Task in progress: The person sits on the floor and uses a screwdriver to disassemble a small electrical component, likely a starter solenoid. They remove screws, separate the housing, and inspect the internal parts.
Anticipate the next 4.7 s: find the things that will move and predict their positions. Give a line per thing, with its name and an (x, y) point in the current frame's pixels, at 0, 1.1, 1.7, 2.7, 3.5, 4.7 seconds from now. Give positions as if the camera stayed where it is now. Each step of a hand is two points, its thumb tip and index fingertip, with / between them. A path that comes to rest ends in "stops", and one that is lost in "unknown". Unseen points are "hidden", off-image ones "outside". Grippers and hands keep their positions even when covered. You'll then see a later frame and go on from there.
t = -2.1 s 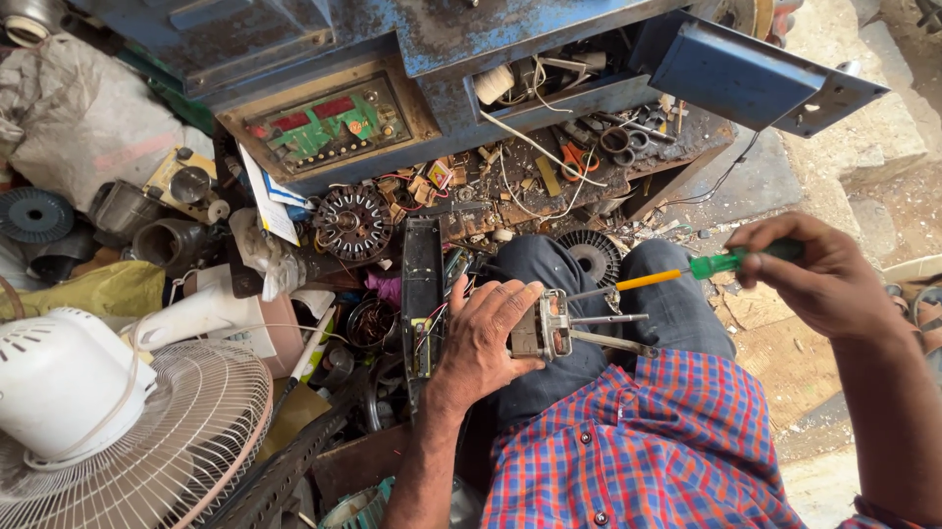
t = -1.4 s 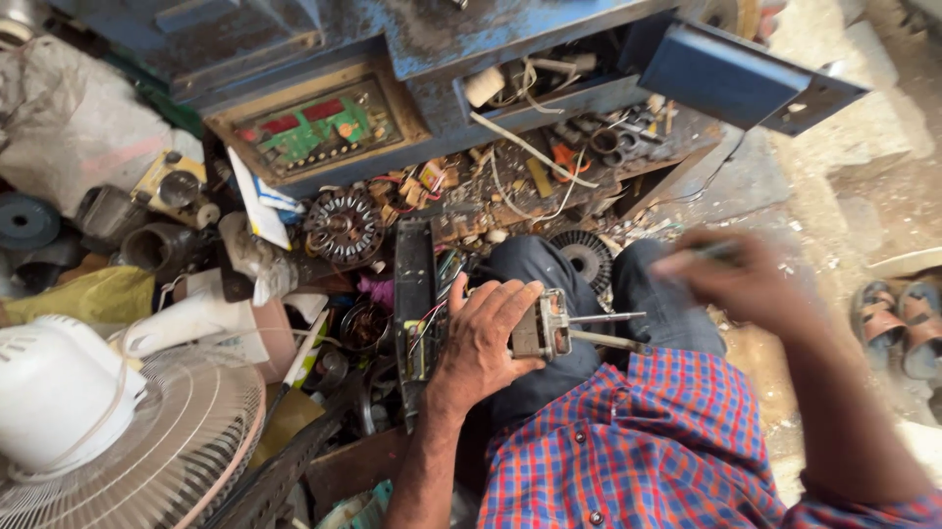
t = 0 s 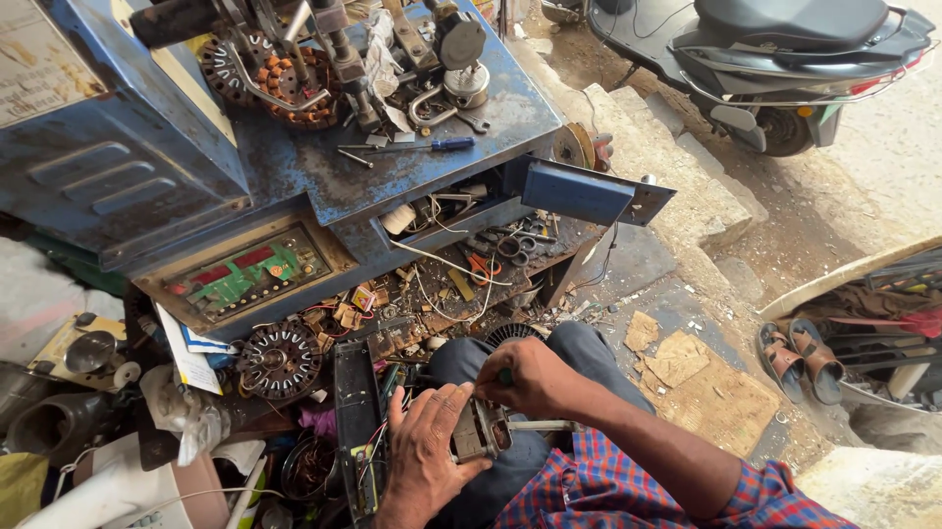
green and yellow screwdriver: (505, 376) (508, 368) (509, 370) hidden (548, 334) (477, 516)
left hand: (493, 470)/(466, 378) (486, 462)/(458, 381) (486, 466)/(458, 383) (483, 464)/(452, 384) stops
right hand: (480, 396)/(479, 386) (481, 388)/(483, 387) (477, 391)/(478, 380) (489, 395)/(472, 383) (527, 357)/(518, 353) (417, 318)/(418, 305)

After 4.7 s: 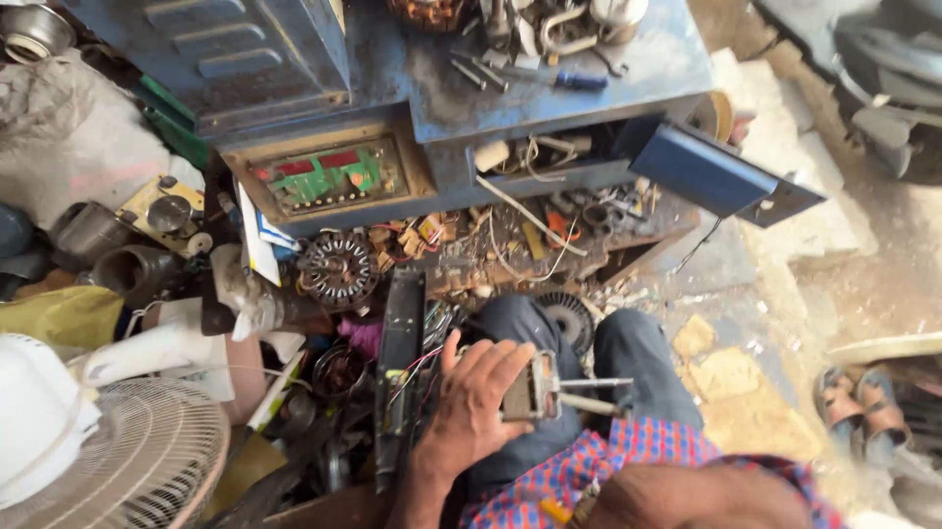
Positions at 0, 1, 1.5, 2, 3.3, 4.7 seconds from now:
green and yellow screwdriver: (571, 517) (706, 294) (675, 372) (662, 381) (655, 389) (657, 394)
left hand: (533, 427)/(531, 341) (533, 414)/(512, 349) (521, 406)/(513, 387) (537, 445)/(538, 385) (540, 451)/(541, 389) (538, 454)/(538, 389)
right hand: (554, 274)/(555, 259) (829, 245)/(804, 257) (776, 346)/(749, 351) (752, 354)/(730, 362) (740, 360)/(716, 368) (678, 404)/(669, 398)

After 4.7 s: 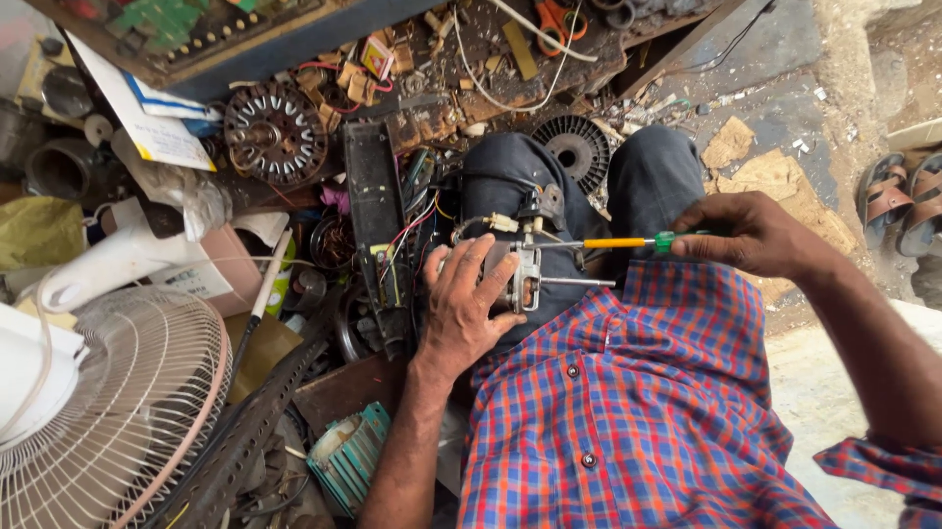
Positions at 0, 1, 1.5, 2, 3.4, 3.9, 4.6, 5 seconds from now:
right hand: (681, 251)/(671, 244) (671, 246)/(668, 221) (717, 214)/(705, 229) (716, 232)/(702, 227) (717, 225)/(708, 206) (708, 235)/(699, 212) (715, 221)/(706, 216) (709, 217)/(701, 198)

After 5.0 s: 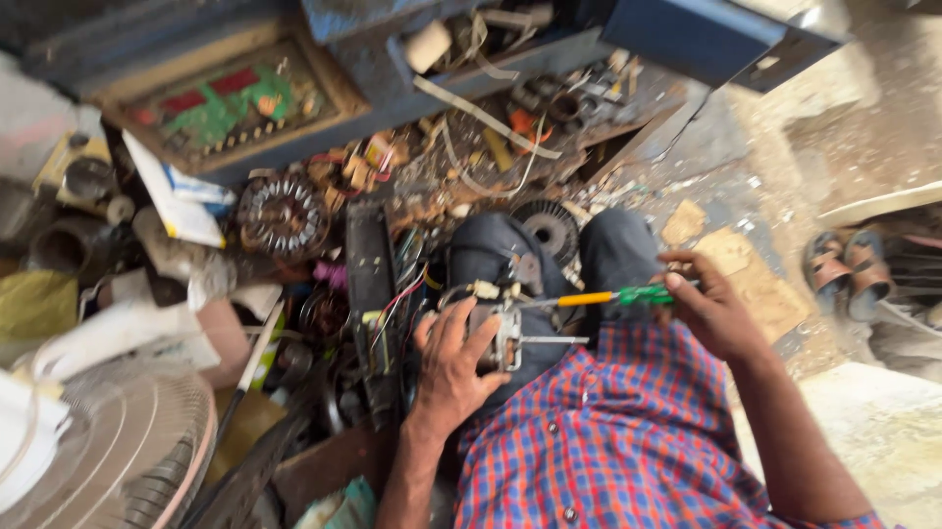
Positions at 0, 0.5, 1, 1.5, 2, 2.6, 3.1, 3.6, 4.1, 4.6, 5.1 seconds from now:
green and yellow screwdriver: (620, 295) (625, 299) (625, 296) (625, 296) (626, 294) (624, 293) (620, 298) (619, 304) (602, 297) (628, 295) (671, 282)
right hand: (671, 284)/(662, 268) (674, 282)/(665, 276) (670, 287)/(664, 284) (672, 293)/(666, 279) (668, 298)/(667, 274) (667, 291)/(663, 276) (663, 300)/(663, 286) (665, 286)/(657, 289) (651, 303)/(652, 288) (683, 284)/(680, 272) (711, 282)/(717, 270)

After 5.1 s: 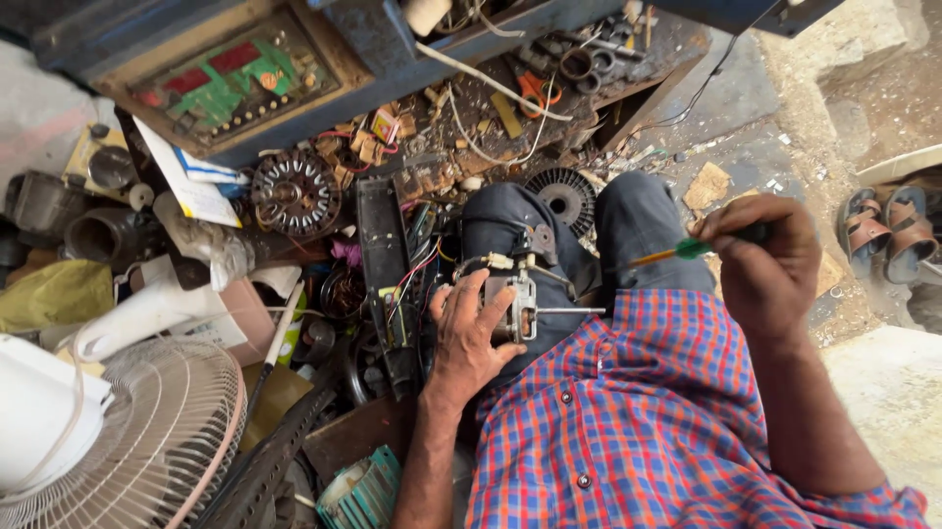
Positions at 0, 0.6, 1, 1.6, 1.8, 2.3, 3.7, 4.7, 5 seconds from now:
green and yellow screwdriver: (681, 250) (641, 299) (659, 302) (637, 283) (666, 291) (637, 285) (636, 280) (627, 272) (627, 273)
right hand: (724, 249)/(729, 236) (521, 283)/(531, 283) (523, 283)/(524, 276) (523, 281)/(524, 279) (522, 285)/(521, 278) (527, 280)/(529, 276) (526, 279)/(531, 276) (519, 284)/(519, 279) (520, 282)/(520, 276)

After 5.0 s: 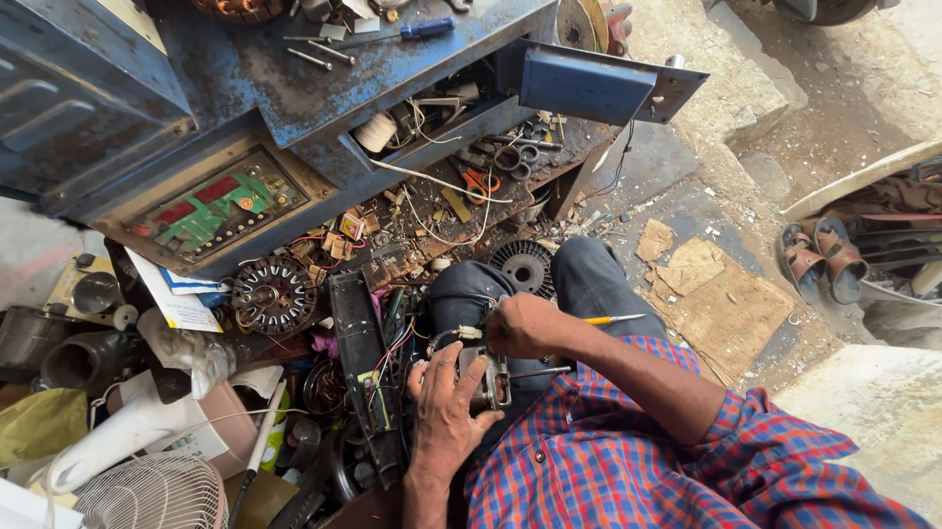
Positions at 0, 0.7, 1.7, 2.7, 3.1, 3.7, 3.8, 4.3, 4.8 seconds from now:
left hand: (502, 417)/(487, 355) (502, 416)/(484, 352) (503, 418)/(479, 352) (505, 415)/(464, 348) stops

